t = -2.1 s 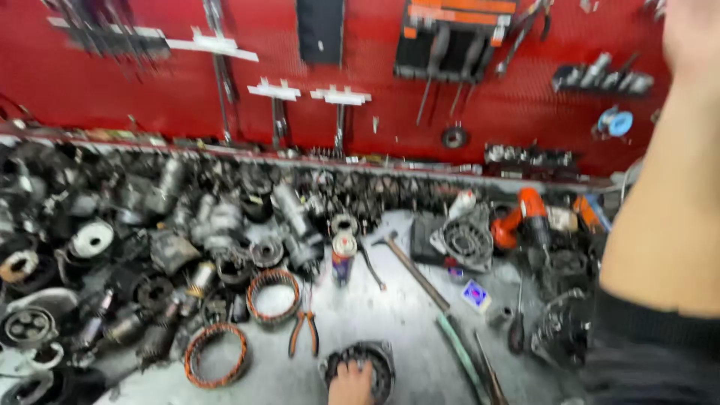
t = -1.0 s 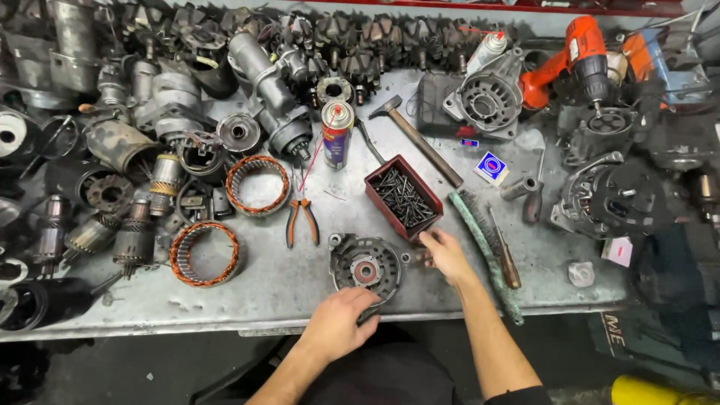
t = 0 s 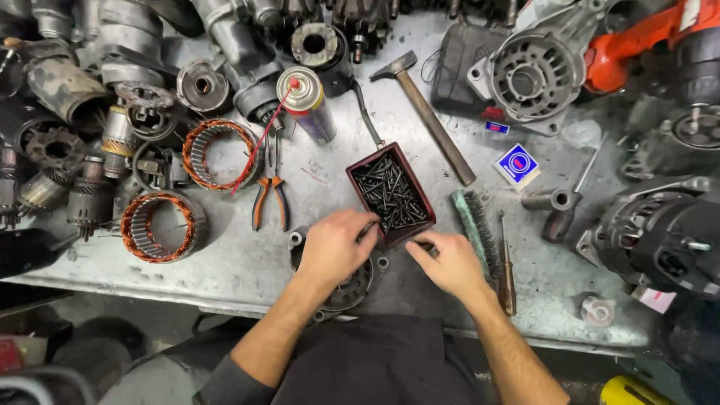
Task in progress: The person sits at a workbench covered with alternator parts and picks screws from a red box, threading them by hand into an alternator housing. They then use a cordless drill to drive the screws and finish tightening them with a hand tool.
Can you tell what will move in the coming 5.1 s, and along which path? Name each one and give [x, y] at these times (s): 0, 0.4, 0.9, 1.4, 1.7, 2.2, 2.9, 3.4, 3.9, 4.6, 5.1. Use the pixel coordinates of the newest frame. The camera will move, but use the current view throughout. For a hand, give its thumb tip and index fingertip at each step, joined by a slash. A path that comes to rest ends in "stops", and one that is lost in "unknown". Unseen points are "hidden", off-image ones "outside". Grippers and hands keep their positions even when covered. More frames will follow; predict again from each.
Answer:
red plastic box: [390, 195] [390, 195] [390, 195] [384, 188] [380, 185] [385, 200] [386, 194] [400, 193] [411, 185] [401, 172] [401, 171]
heap of dark screws: [389, 194] [389, 194] [389, 194] [384, 188] [374, 186] [384, 201] [384, 195] [398, 194] [411, 187] [384, 187] [378, 191]
left hand: [375, 230]/[373, 220] [401, 208]/[395, 197] [370, 202]/[358, 192] [382, 260]/[376, 222] [377, 261]/[375, 223] [354, 241]/[358, 222] [373, 240]/[358, 219] [370, 228]/[372, 207] [377, 226]/[375, 206] [357, 278]/[360, 261] [356, 284]/[358, 267]
right hand: [408, 248]/[413, 242] [404, 253]/[409, 248] [410, 244]/[415, 237] [397, 235]/[404, 209] [379, 210]/[371, 178] [416, 225]/[417, 200] [406, 228]/[414, 212] [424, 195]/[428, 172] [422, 186]/[423, 157] [383, 193]/[407, 136] [381, 193]/[406, 137]

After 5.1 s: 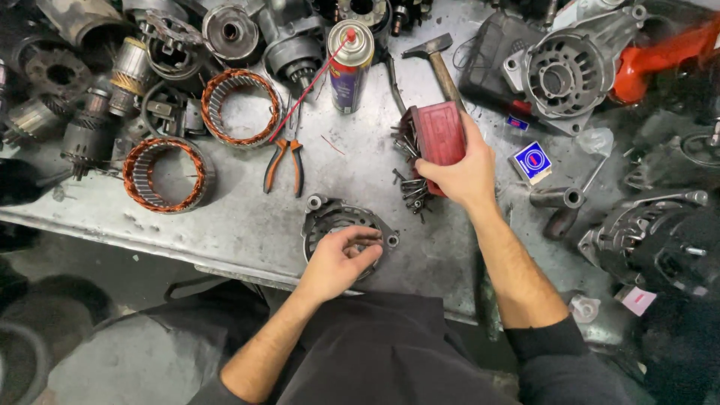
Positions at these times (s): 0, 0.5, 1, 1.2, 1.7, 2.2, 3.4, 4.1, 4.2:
red plastic box: [436, 146] [440, 144] [439, 144] [442, 138] [451, 136] [439, 133] [438, 120] stops
heap of dark screws: [411, 163] [412, 161] [408, 167] [402, 162] [404, 157] [403, 148] [391, 158] stops
left hand: [379, 252]/[380, 237] [388, 231]/[388, 219] [383, 228]/[384, 218] [379, 230]/[380, 221] [383, 215]/[381, 204] [407, 200]/[392, 147] [399, 252]/[398, 234] [398, 256]/[398, 237] [397, 259]/[401, 241]
right hand: [418, 164]/[452, 110] [427, 156]/[456, 108] [422, 162]/[458, 108] [426, 155]/[460, 100] [441, 145]/[468, 104] [443, 135]/[461, 106] [450, 201]/[449, 192] [414, 249]/[410, 240] [413, 250]/[411, 240]

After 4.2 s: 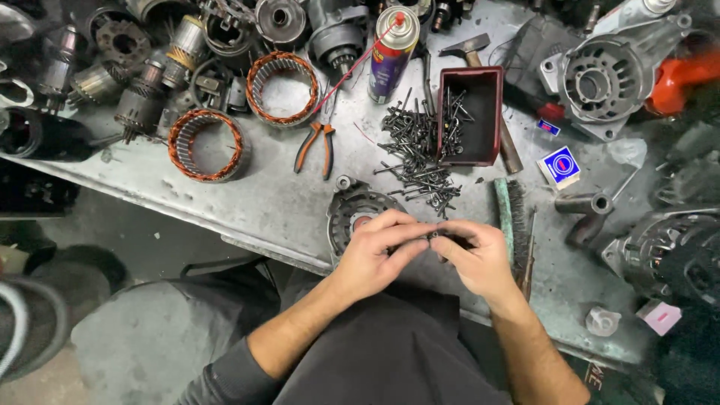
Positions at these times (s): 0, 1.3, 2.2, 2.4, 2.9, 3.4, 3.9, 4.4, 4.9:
left hand: [423, 246]/[429, 228] [388, 237]/[397, 232] [407, 238]/[413, 232] [412, 245]/[417, 235] [409, 260]/[409, 245] [395, 247]/[401, 237] [402, 243]/[413, 233] [427, 262]/[427, 241] [422, 263]/[423, 244]
right hand: [436, 243]/[435, 233] [491, 212]/[488, 209] [442, 232]/[444, 238] [429, 238]/[431, 244] [478, 228]/[467, 226] [460, 227]/[465, 220] [460, 226]/[456, 232] [445, 244]/[439, 254] [432, 255]/[433, 248]

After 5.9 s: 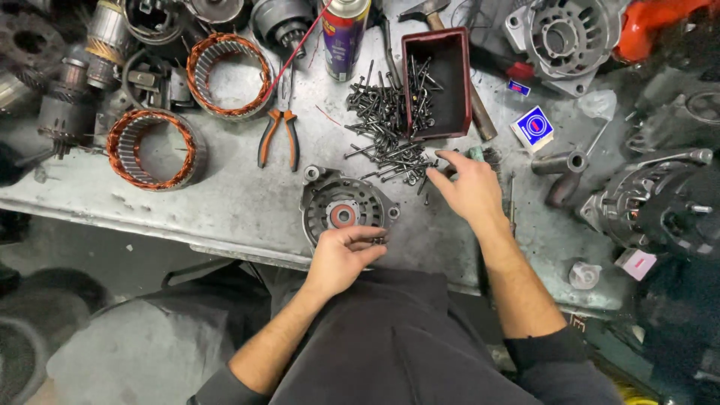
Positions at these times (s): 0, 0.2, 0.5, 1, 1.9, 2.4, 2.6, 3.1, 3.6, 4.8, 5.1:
left hand: [381, 249]/[383, 232] [381, 250]/[383, 232] [381, 246]/[383, 228] [367, 223]/[371, 206] [362, 229]/[371, 218] [344, 224]/[362, 214] [332, 214]/[354, 208] [345, 226]/[348, 203] [344, 237]/[344, 209] [268, 187]/[263, 173] [350, 225]/[352, 211]
right hand: [427, 174]/[436, 153] [427, 155]/[433, 148] [451, 166]/[443, 169] [378, 233]/[381, 225] [430, 139]/[434, 130] [420, 120]/[425, 118] [379, 168]/[381, 160] [354, 228]/[349, 214] [343, 231]/[343, 219] [427, 187]/[423, 181] [429, 186]/[423, 182]

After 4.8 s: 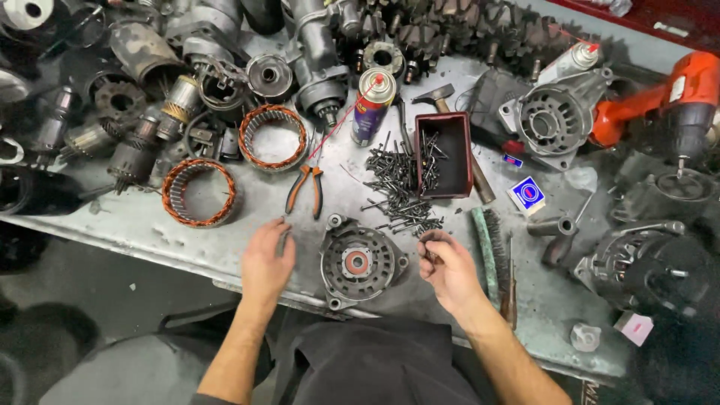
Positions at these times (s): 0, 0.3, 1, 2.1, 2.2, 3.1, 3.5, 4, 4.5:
alternator housing with red bearing: [359, 262] [359, 259] [363, 257] [361, 260] [359, 258] [342, 252] [341, 255] [335, 271] [342, 294]
short dark screw: [428, 250] [424, 245] [419, 254] [423, 254] [423, 252] [350, 275] [345, 279] [330, 301] hidden
left hand: [290, 234]/[288, 222] [360, 273]/[363, 260] [357, 274]/[362, 257] [361, 273]/[365, 263] [359, 271]/[362, 263] [339, 267]/[343, 251] [329, 264]/[339, 255] [326, 284]/[332, 273] [323, 302]/[338, 301]
right hand: [430, 243]/[427, 238] [432, 243]/[427, 238] [421, 247]/[416, 245] [426, 244]/[421, 241] [428, 245]/[423, 241] [353, 283]/[361, 276] [351, 283]/[357, 279] [339, 307]/[337, 294] [331, 330]/[326, 294]

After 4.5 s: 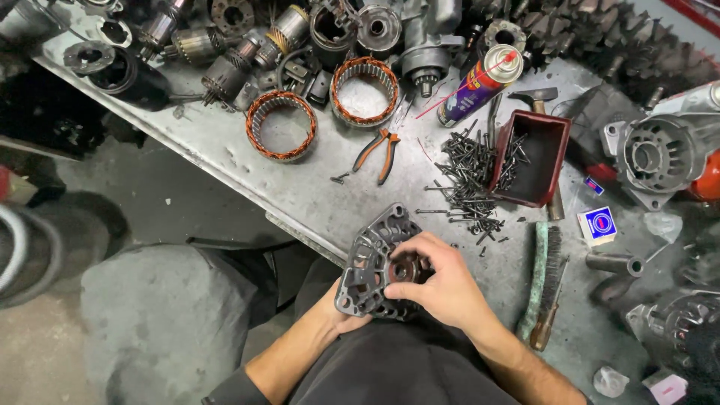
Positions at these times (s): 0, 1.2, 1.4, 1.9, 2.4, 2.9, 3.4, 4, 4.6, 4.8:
alternator housing with red bearing: [386, 266] [333, 270] [334, 270] [339, 263] [361, 263] [371, 285] [377, 293] [379, 298] [378, 299] [380, 288]
short dark screw: hidden hidden [331, 177] [369, 222] [371, 265] [380, 270] hidden hidden hidden hidden
left hand: [370, 266]/[384, 270] [313, 273]/[338, 255] [313, 273]/[333, 254] [322, 276]/[336, 254] [337, 262]/[363, 262] [356, 273]/[380, 270] [361, 282]/[392, 274] [375, 282]/[397, 279] [368, 288]/[401, 280] [356, 282]/[386, 272]
right hand: [390, 293]/[394, 258] [350, 185]/[343, 185] [349, 190]/[344, 188] [373, 222]/[369, 214] [376, 271]/[375, 260] [382, 280]/[386, 254] [388, 290]/[387, 232] [384, 298]/[379, 238] [383, 296]/[381, 237] [383, 234]/[377, 202]

